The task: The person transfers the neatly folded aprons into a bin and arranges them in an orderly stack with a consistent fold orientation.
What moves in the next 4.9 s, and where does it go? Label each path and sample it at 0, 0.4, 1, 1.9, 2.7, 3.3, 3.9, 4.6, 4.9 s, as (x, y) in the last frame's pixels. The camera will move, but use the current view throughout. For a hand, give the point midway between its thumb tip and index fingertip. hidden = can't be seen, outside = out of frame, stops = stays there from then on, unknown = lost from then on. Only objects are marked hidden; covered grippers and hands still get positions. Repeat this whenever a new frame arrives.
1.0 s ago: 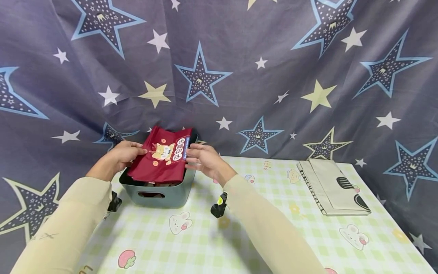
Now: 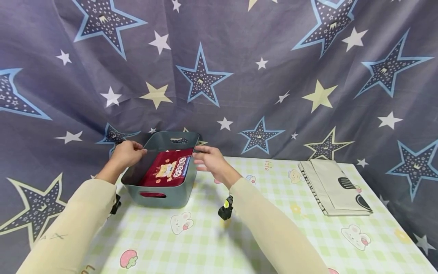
cream folded apron with utensil print: (335, 187) (335, 187) (335, 187) (335, 187) (335, 187) (335, 187) (335, 187) (328, 186) (319, 186)
left hand: (140, 150) (151, 149) (175, 149) (206, 152) (230, 162) (241, 171) (244, 174) (246, 177) (247, 178)
right hand: (189, 150) (197, 150) (220, 151) (264, 155) (303, 160) (332, 169) (345, 182) (337, 183) (327, 182)

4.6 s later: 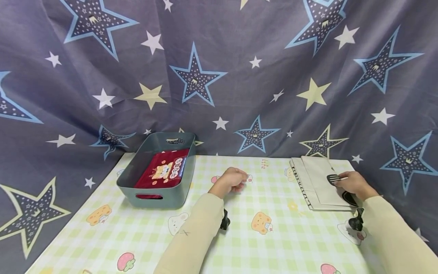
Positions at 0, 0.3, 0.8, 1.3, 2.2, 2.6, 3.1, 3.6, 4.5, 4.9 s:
cream folded apron with utensil print: (322, 183) (314, 184) (301, 185) (290, 186) (280, 186) (280, 186) (278, 185) (272, 178) (252, 168) (244, 164)
left hand: (242, 176) (243, 177) (248, 179) (252, 180) (253, 179) (254, 177) (255, 178) (248, 174) (230, 161) (221, 156)
right hand: (332, 180) (323, 179) (309, 179) (297, 181) (287, 176) (285, 179) (284, 180) (278, 173) (263, 162) (255, 158)

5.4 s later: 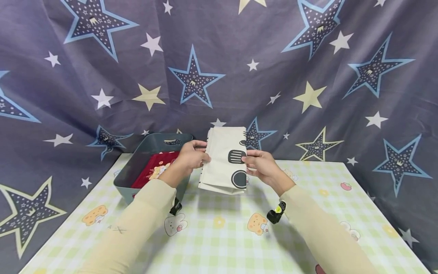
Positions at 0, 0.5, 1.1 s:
cream folded apron with utensil print: (225, 160) (204, 156) (180, 153)
left hand: (204, 152) (183, 148) (160, 143)
right hand: (236, 155) (217, 153) (195, 148)

